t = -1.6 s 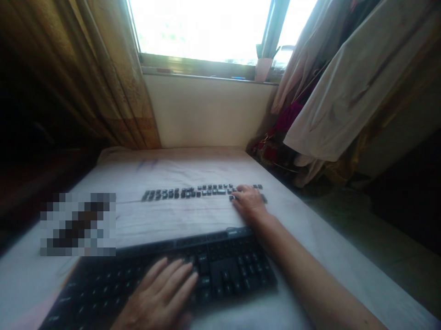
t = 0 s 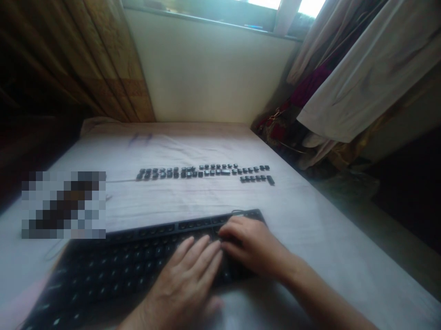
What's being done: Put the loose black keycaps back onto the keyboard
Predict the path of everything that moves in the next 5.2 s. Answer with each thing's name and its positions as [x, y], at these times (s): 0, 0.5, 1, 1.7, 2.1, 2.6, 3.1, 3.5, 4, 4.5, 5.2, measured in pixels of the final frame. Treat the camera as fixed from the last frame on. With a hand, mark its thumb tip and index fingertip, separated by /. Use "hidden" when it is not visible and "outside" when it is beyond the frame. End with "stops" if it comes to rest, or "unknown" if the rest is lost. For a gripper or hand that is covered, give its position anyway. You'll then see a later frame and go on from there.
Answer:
small black keycap: [242, 180] [242, 180] [242, 180] [242, 180] [242, 180] [242, 180] [242, 179] [243, 175] [229, 230] [226, 236] [227, 235]
left hand: [224, 294]/[223, 255] [226, 293]/[223, 254] [226, 294]/[223, 254] [223, 288]/[225, 254] [223, 287]/[224, 253] [211, 269]/[221, 255] unknown
right hand: [224, 243]/[221, 241] [223, 242]/[219, 241] [222, 240]/[216, 240] [225, 235]/[219, 239] [224, 235]/[219, 239] [245, 178]/[240, 181] [245, 180]/[240, 175] [244, 178]/[241, 175] [234, 234]/[228, 230] [232, 241]/[225, 237] [231, 234]/[224, 237]

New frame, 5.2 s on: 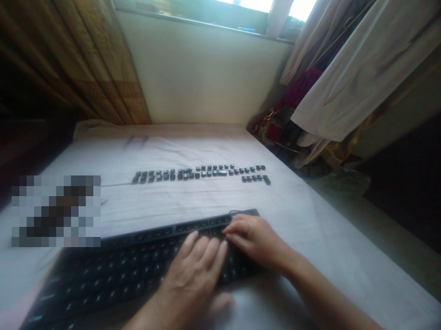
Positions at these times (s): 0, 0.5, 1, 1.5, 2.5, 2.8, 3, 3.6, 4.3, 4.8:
small black keycap: [245, 180] [245, 180] [245, 180] [245, 180] [245, 180] [245, 180] [245, 180] [243, 177] [242, 193] [233, 232]
left hand: [236, 294]/[227, 247] [235, 288]/[226, 247] [233, 284]/[227, 247] [230, 284]/[229, 252] [228, 286]/[235, 272] [225, 278]/[225, 258] [226, 281]/[223, 256] [218, 267]/[222, 255] [228, 281]/[227, 254] [227, 279]/[226, 255]
right hand: [229, 234]/[222, 238] [228, 235]/[223, 239] [233, 224]/[228, 226] [249, 195]/[245, 198] [246, 197]/[243, 198] [249, 194]/[244, 195] [256, 184]/[251, 184] [246, 179]/[242, 174] [244, 197]/[241, 195] [237, 238]/[232, 232]

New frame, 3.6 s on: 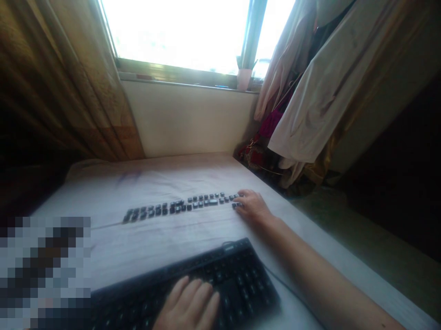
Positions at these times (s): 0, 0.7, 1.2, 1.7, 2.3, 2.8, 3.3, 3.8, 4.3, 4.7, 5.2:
small black keycap: [234, 204] [233, 223] [227, 267] [226, 271] [228, 270] hidden hidden hidden hidden hidden hidden
small black keycap: [240, 206] [240, 206] [240, 206] [240, 206] [240, 206] [240, 206] [240, 206] [240, 206] [240, 204] [239, 207] [240, 263]
left hand: [214, 314]/[218, 298] outside/[222, 296] [224, 329]/[222, 297] outside/[227, 283] outside/[228, 280] [237, 329]/[228, 283] outside/[229, 291] [218, 309]/[228, 292] unknown
right hand: [237, 206]/[233, 202] [236, 227]/[232, 225] [232, 274]/[226, 268] [230, 277]/[224, 273] [230, 269]/[227, 272] [231, 258]/[233, 261] [238, 239]/[243, 245] [249, 206]/[243, 205] [242, 207]/[238, 203] [242, 209]/[238, 206] [245, 270]/[238, 263]

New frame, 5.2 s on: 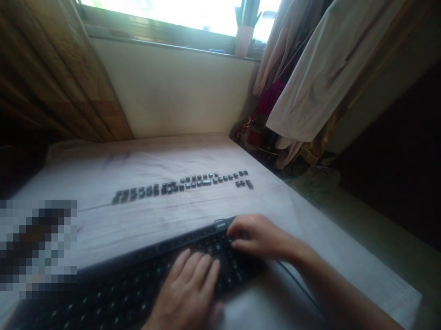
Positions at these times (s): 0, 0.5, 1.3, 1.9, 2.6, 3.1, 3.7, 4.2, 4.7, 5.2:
small black keycap: [238, 184] [238, 184] [238, 184] [238, 184] [238, 184] [239, 184] [232, 204] [234, 237] stops
left hand: [226, 298]/[220, 264] [234, 289]/[228, 249] [234, 290]/[228, 249] [233, 289]/[227, 250] [219, 270]/[225, 249] [231, 288]/[225, 249] [234, 289]/[227, 249] [234, 288]/[228, 250] [244, 286]/[235, 245] [242, 286]/[234, 246]
right hand: [235, 244]/[229, 239] [234, 246]/[226, 243] [230, 245]/[224, 244] [231, 238]/[226, 240] [243, 181]/[239, 180] [240, 185]/[236, 183] [237, 207]/[233, 206] [239, 243]/[234, 240] [238, 241]/[234, 240] [237, 239]/[235, 241]

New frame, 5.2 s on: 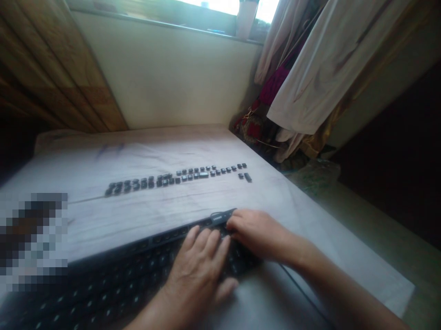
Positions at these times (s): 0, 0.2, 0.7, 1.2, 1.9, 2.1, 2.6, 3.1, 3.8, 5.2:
small black keycap: [241, 176] [241, 176] [241, 176] [241, 176] [241, 176] [241, 176] [242, 175] [241, 224] [237, 228] [237, 228]
right hand: [234, 232]/[231, 234] [233, 231]/[229, 234] [232, 233]/[226, 235] [234, 225]/[231, 225] [243, 182]/[239, 183] [244, 176]/[240, 172] [242, 178]/[238, 175] [243, 227]/[238, 224] [241, 232]/[234, 229] [238, 228]/[234, 231]

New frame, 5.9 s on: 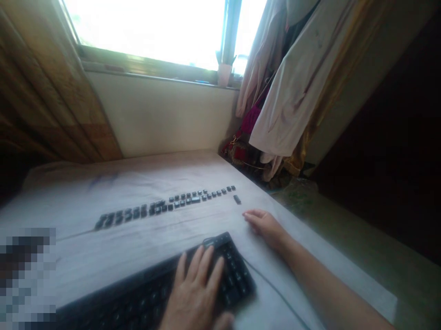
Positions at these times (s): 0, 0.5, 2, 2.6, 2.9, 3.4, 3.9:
long black keycap: [237, 199] [237, 199] [245, 262] [238, 260] stops
left hand: [223, 311]/[223, 260] [207, 312]/[209, 256] [237, 293]/[230, 250] [222, 287]/[218, 245] [201, 287]/[199, 248] [191, 300]/[187, 255] outside/[191, 258]
right hand: [243, 212]/[243, 216] [237, 201]/[239, 199] [240, 264]/[244, 266] [241, 262]/[232, 256] [241, 261]/[232, 258] [242, 266]/[232, 258] [242, 265]/[232, 263]

